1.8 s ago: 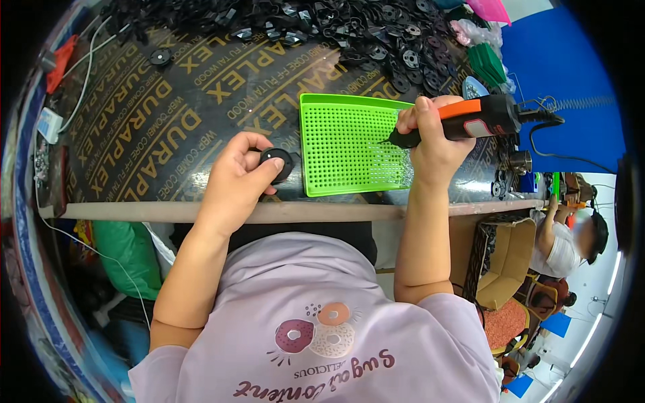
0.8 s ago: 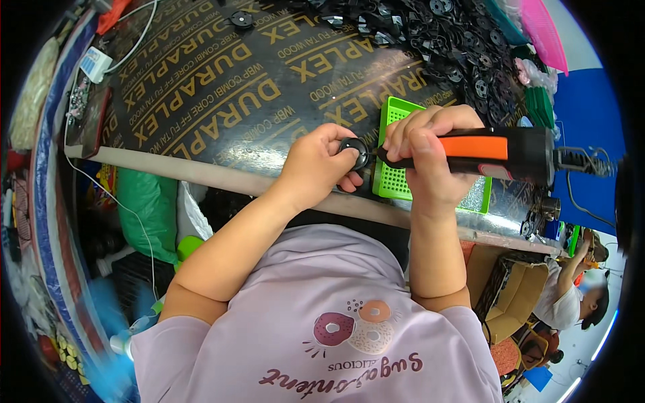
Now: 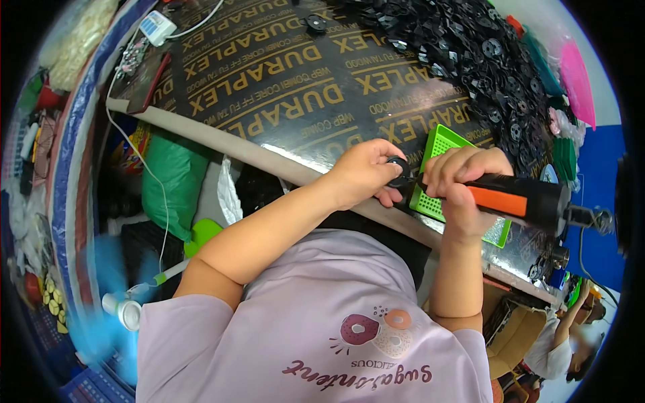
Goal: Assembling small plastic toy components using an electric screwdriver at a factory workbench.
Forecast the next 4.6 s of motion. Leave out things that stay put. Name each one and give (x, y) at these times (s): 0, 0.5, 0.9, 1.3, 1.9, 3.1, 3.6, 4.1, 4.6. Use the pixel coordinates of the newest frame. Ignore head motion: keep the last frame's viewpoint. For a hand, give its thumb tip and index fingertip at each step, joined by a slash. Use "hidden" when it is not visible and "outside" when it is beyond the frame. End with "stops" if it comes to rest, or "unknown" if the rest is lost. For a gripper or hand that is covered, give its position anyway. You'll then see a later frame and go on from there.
black and orange electric screwdriver: (494, 194) (542, 236) (544, 260) (549, 260) (553, 220) (546, 206) (509, 181) (504, 195) (543, 207)
round black plastic assembly: (397, 171) (262, 181) hidden hidden hidden hidden hidden hidden hidden
round black plastic assembly: (316, 23) (316, 23) (316, 23) (309, 24) (394, 174) (404, 180) (405, 178) (404, 182) (399, 168)
left hand: (400, 168)/(405, 162) (254, 196)/(264, 182) (296, 47)/(289, 47) (316, 34)/(306, 21) (393, 173)/(393, 152) (409, 180)/(409, 163) (411, 180)/(411, 164) (411, 182)/(412, 166) (403, 175)/(404, 152)
right hand: (440, 189)/(469, 172) (550, 245)/(537, 218) (546, 267)/(538, 244) (547, 261)/(542, 244) (527, 190)/(537, 199) (553, 192)/(545, 191) (468, 157)/(493, 155) (442, 182)/(475, 170) (527, 176)/(535, 182)

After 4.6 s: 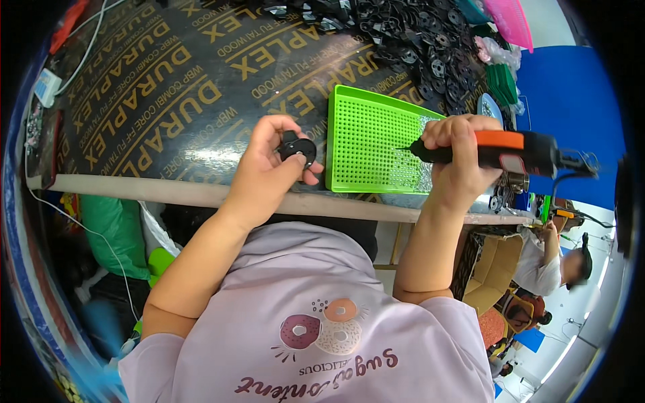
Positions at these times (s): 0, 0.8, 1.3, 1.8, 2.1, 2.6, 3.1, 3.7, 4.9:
black and orange electric screwdriver: (486, 150) (477, 145) (486, 157) (437, 141) (431, 146) (474, 232) (488, 144) (481, 139) (429, 146)
left hand: (304, 157)/(299, 131) (304, 145)/(308, 126) (310, 147)/(314, 132) (312, 146)/(315, 135) (310, 148)/(315, 136) (314, 148)/(314, 126) (296, 150)/(295, 121) (300, 152)/(298, 137) (310, 151)/(312, 135)
right hand: (456, 119)/(469, 123) (449, 115)/(459, 123) (495, 137)/(482, 139) (367, 121)/(400, 110) (354, 152)/(391, 129) (417, 279)/(434, 203) (453, 116)/(461, 127) (450, 114)/(456, 122) (349, 131)/(382, 123)

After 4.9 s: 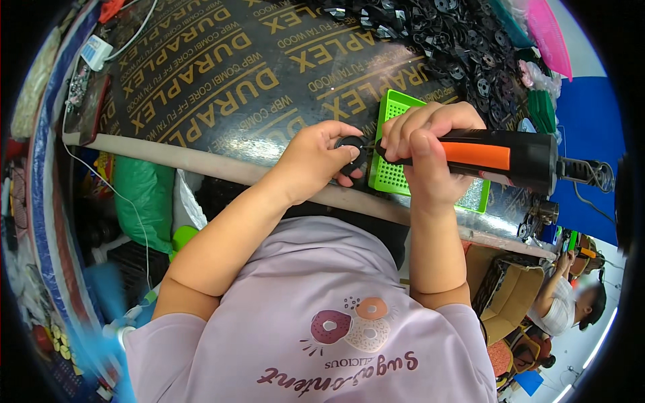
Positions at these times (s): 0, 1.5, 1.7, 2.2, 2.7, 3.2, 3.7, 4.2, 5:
black and orange electric screwdriver: (472, 154) (554, 228) (559, 245) (564, 239) (572, 238) (566, 229) (552, 212) (541, 187) (534, 185)
green perforated screw tray: (428, 151) (428, 151) (428, 151) (420, 147) (471, 180) (501, 186) (510, 186) stops
light blue dish of metal washers: (526, 142) (526, 142) (526, 142) (526, 142) (526, 142) (526, 142) (526, 142) (522, 147) (494, 107)
left hand: (357, 150)/(361, 136) (219, 196)/(222, 189) (244, 214)/(249, 204) (364, 129)/(356, 91) (432, 164)/(429, 134) (486, 174)/(479, 148) (485, 158)/(483, 148) (485, 177)/(497, 174) (480, 193)/(494, 170)
right hand: (402, 131)/(432, 128) (527, 206)/(546, 199) (521, 219)/(538, 209) (497, 207)/(513, 175) (501, 211)/(512, 179) (518, 209)/(531, 192) (497, 207)/(516, 189) (532, 155)/(535, 153) (505, 126)/(505, 121)

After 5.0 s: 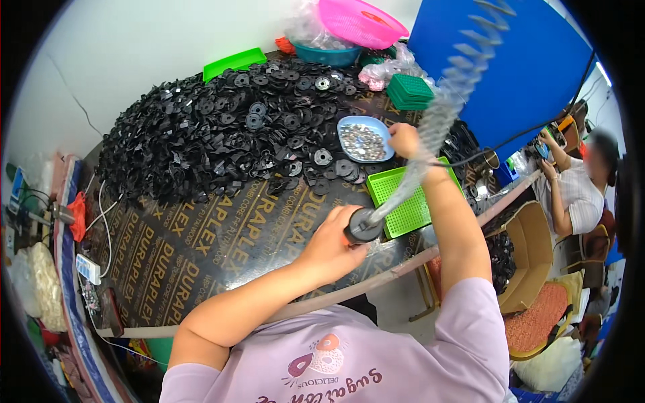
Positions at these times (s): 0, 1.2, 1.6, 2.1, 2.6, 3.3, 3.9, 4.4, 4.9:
black and orange electric screwdriver: (362, 229) (361, 222) (380, 222) (368, 230) stops
green perforated screw tray: (413, 196) (404, 207) stops
left hand: (361, 248)/(363, 218) (360, 247)/(361, 226) (363, 248)/(364, 224) (359, 255)/(368, 223) (278, 227)/(276, 203) (207, 161)/(189, 139) (191, 206)/(172, 181) (232, 279)/(206, 237) (220, 235)/(211, 188)
right hand: (389, 141)/(387, 135) (444, 195)/(448, 188) (370, 325)/(367, 314) (296, 336)/(289, 323) (257, 196)/(263, 175) (260, 150)/(271, 133) (247, 164)/(257, 153) (287, 132)/(302, 120) (309, 147)/(312, 147)

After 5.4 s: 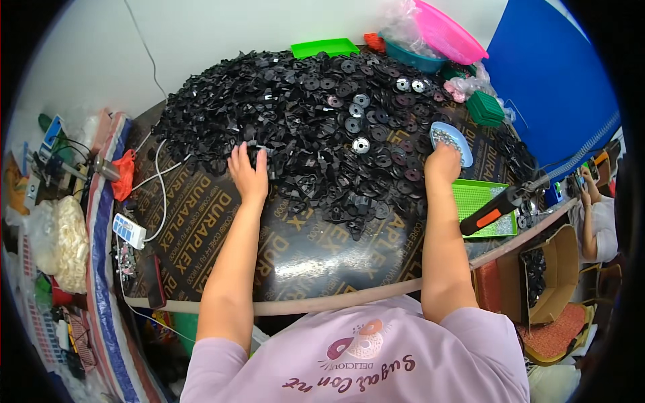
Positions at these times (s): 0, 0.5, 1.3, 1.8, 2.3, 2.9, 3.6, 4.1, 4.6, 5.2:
light blue dish of metal washers: (450, 144) (415, 135) (388, 238) (362, 249) (347, 248) stops
small black plastic housing: hidden hidden hidden hidden hidden hidden hidden hidden (278, 191) (296, 223)
left hand: (262, 152)/(242, 142) (275, 138)/(258, 128) (337, 242)/(344, 211) (331, 222)/(333, 207) (283, 212)/(275, 193) (294, 203)/(277, 184) (368, 275)/(364, 237) (279, 219)/(266, 198) (281, 193)/(274, 190) (295, 223)/(291, 209)
right hand: (439, 151)/(439, 152) (405, 175)/(403, 170) (411, 284)/(402, 274) (394, 285)/(385, 276) (414, 223)/(415, 200) (400, 174)/(406, 161) (380, 157)/(386, 150) (395, 252)/(401, 213) (366, 236)/(361, 228) (351, 232)/(350, 229)

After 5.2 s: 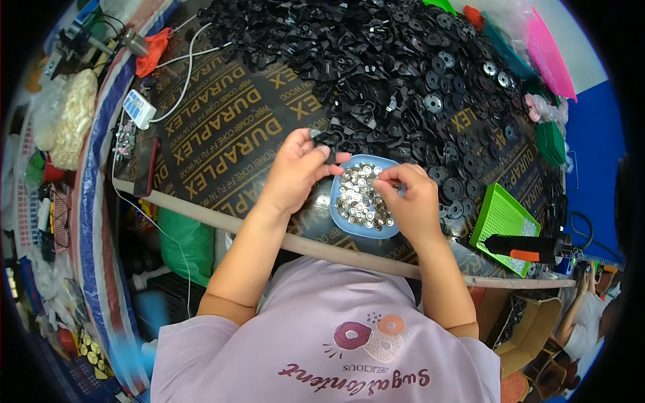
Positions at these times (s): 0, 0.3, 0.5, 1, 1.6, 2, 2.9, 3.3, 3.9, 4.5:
small black plastic housing: (328, 147) (342, 157) (348, 165) (331, 159) (331, 166) (327, 170) (356, 170) (356, 171) (353, 181) (378, 193)
small silver metal washer: hidden hidden hidden hidden hidden (382, 180) (363, 173) (358, 175) (354, 180) (379, 192)
left hand: (326, 147)/(327, 129) (342, 166)/(342, 138) (350, 171)/(351, 146) (335, 165)/(330, 145) (335, 167)/(336, 150) (331, 168)/(334, 153) (353, 180)/(358, 155) (354, 179)/(355, 156) (352, 181)/(348, 158) (375, 193)/(382, 172)
right hand: (382, 184)/(384, 181) (378, 188)/(378, 185) (391, 187)/(393, 177) (377, 186)/(379, 179) (380, 183)/(379, 182) (388, 184)/(386, 181) (370, 173)/(369, 171) (361, 176)/(367, 178) (450, 176)/(450, 172) (443, 211)/(449, 205)

